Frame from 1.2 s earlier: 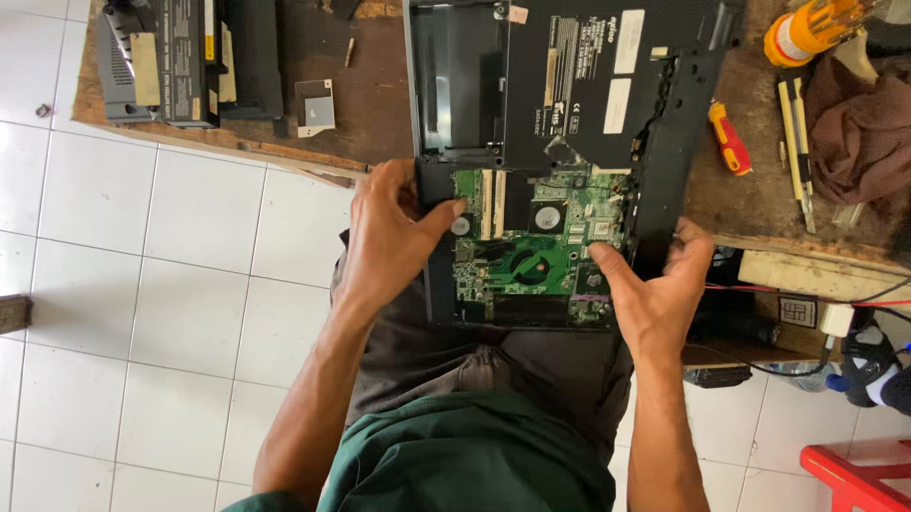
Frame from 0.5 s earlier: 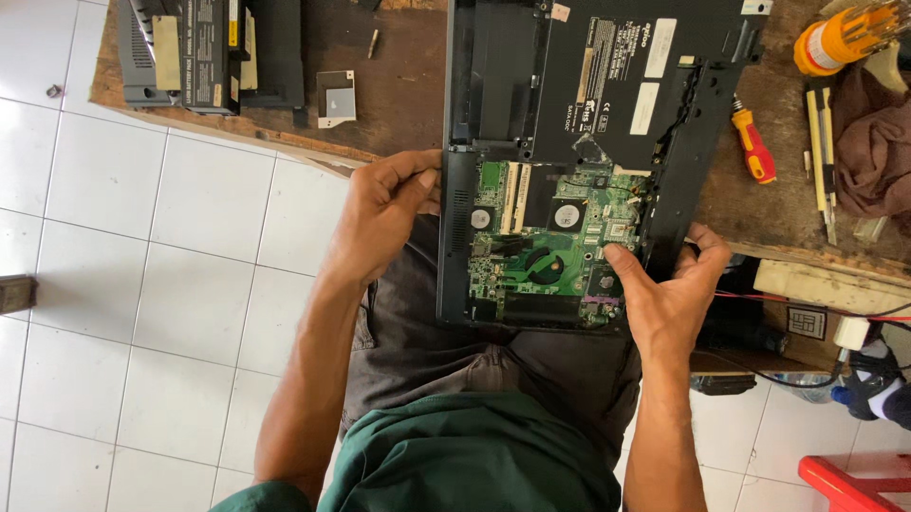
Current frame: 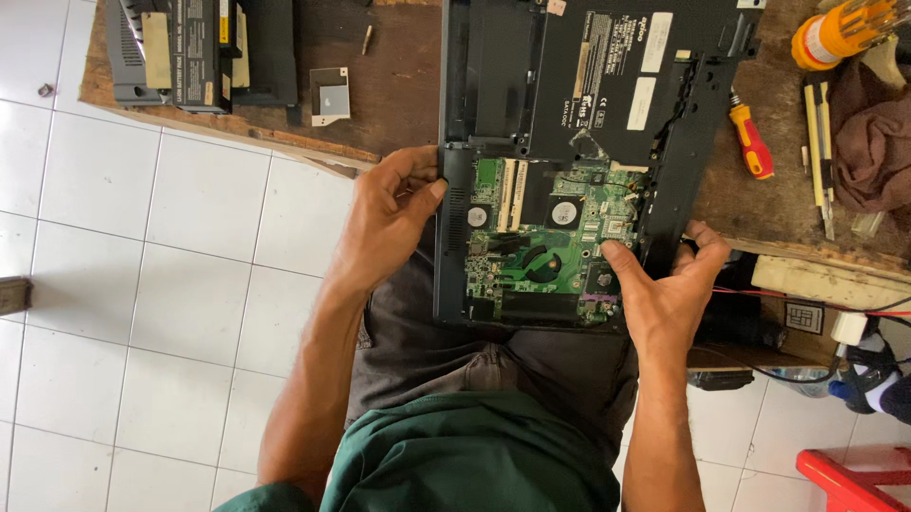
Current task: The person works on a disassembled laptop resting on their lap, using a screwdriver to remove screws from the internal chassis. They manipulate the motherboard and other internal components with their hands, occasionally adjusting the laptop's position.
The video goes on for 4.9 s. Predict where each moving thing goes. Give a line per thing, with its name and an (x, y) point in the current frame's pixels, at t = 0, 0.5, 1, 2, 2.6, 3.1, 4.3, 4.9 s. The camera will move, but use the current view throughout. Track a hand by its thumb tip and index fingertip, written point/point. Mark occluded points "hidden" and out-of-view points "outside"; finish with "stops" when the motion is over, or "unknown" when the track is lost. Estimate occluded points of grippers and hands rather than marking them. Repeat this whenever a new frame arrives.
black laptop with exposed motherboard: (572, 145) (578, 153) (580, 186) (584, 189) (572, 194) (569, 195) (558, 202) (550, 205)
left hand: (443, 180)/(447, 158) (458, 187)/(446, 164) (462, 195)/(449, 181) (483, 216)/(444, 195) (485, 216)/(443, 198) (485, 215)/(440, 196) (480, 221)/(427, 217) (475, 229)/(421, 217)
right hand: (601, 237)/(686, 224) (602, 248)/(685, 222) (527, 282)/(546, 251) (598, 261)/(635, 240) (617, 251)/(642, 256) (623, 254)/(636, 259) (647, 224)/(682, 217) (730, 189)/(775, 157)

